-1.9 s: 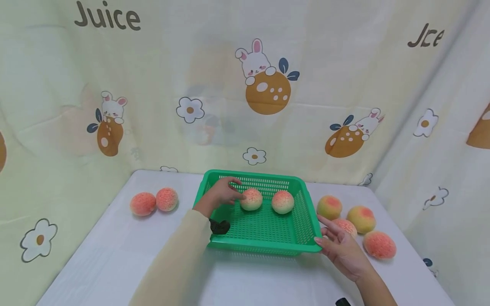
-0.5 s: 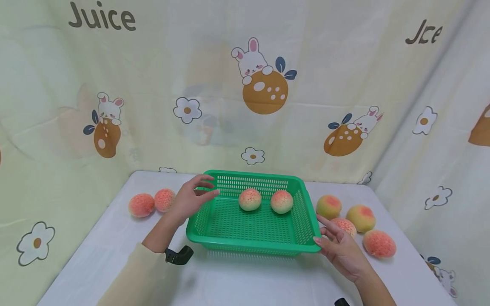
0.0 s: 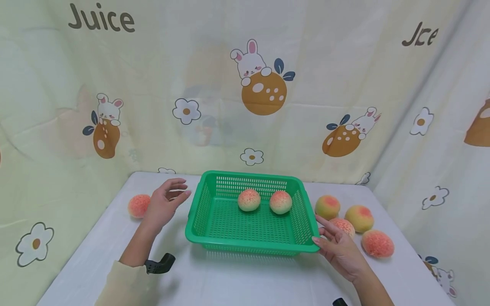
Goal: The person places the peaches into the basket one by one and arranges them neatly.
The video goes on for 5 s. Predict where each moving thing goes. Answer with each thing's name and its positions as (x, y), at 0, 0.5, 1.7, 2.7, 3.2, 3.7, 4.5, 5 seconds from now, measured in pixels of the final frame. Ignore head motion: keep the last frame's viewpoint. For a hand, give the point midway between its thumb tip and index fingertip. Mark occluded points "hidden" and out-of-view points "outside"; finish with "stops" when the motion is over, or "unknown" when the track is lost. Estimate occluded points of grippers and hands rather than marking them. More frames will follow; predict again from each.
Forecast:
pink and cream peach: (139, 206) (139, 206) (139, 206) (140, 207) (140, 206) (139, 206) (137, 200) (142, 196)
left hand: (198, 185) (170, 184) (151, 194) (155, 196) (152, 197) (151, 197) (148, 192) (152, 188)

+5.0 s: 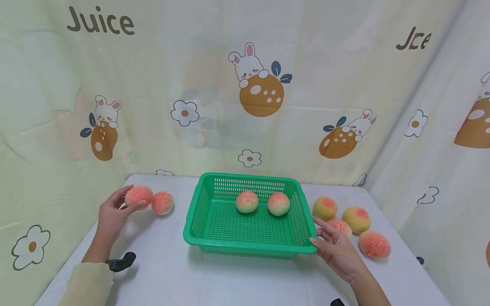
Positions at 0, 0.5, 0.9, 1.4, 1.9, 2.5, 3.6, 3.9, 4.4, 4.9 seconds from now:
pink and cream peach: (139, 197) (152, 192) (165, 189) (181, 186) (191, 183) (199, 183) (209, 179) (212, 181) (215, 183) (215, 185)
left hand: (150, 190) (162, 185) (175, 182) (192, 180) (201, 179) (209, 178) (220, 173) (223, 176) (225, 178) (226, 180)

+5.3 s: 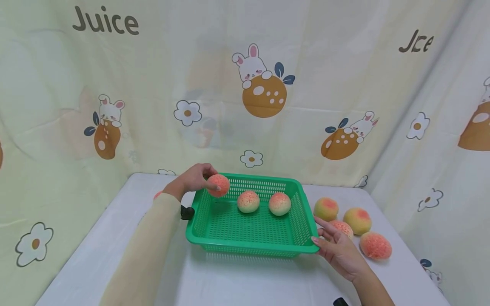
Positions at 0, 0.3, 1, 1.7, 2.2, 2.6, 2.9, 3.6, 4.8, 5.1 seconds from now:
pink and cream peach: (217, 185) (217, 187) (218, 186) (220, 191) (239, 219) (239, 219) (239, 219) (240, 217) (226, 198) (223, 194)
left hand: (228, 182) (227, 184) (229, 183) (230, 188) (230, 189) (231, 191) (236, 197) (247, 214) (236, 196) (234, 191)

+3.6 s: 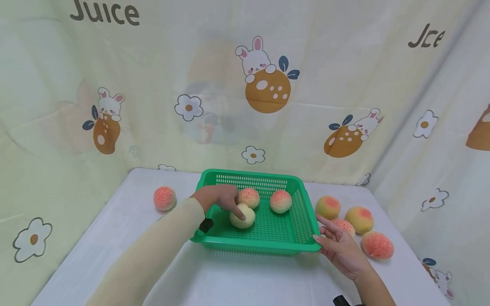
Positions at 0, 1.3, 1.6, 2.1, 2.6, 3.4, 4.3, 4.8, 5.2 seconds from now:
pink and cream peach: (243, 216) (227, 196) (224, 191) (221, 188) (219, 190) (221, 195) (224, 195) stops
left hand: (248, 212) (238, 193) (235, 188) (232, 186) (232, 190) (233, 195) (236, 190) (233, 185) (219, 181)

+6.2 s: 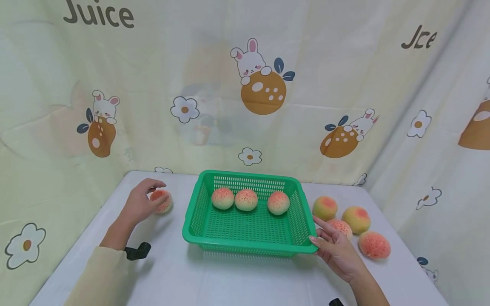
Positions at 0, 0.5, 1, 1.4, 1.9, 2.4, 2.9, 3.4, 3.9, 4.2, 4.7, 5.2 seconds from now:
pink and cream peach: (162, 201) (162, 201) (163, 200) (164, 200) (165, 203) (170, 198) (171, 195) (180, 191) (200, 188) (208, 189) (219, 187) (230, 181)
left hand: (177, 190) (172, 195) (174, 194) (173, 195) (175, 198) (178, 195) (179, 193) (188, 189) (206, 186) (214, 185) (226, 184) (237, 179)

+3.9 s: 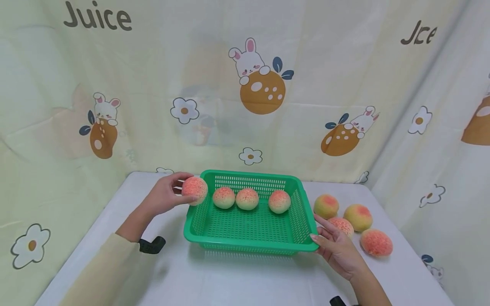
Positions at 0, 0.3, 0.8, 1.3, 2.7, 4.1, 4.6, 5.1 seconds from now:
pink and cream peach: (194, 190) (204, 189) (215, 186) (227, 182) (269, 202) (284, 217) (284, 218) (283, 221)
left hand: (206, 186) (215, 185) (226, 183) (237, 178) (277, 198) (289, 214) stops

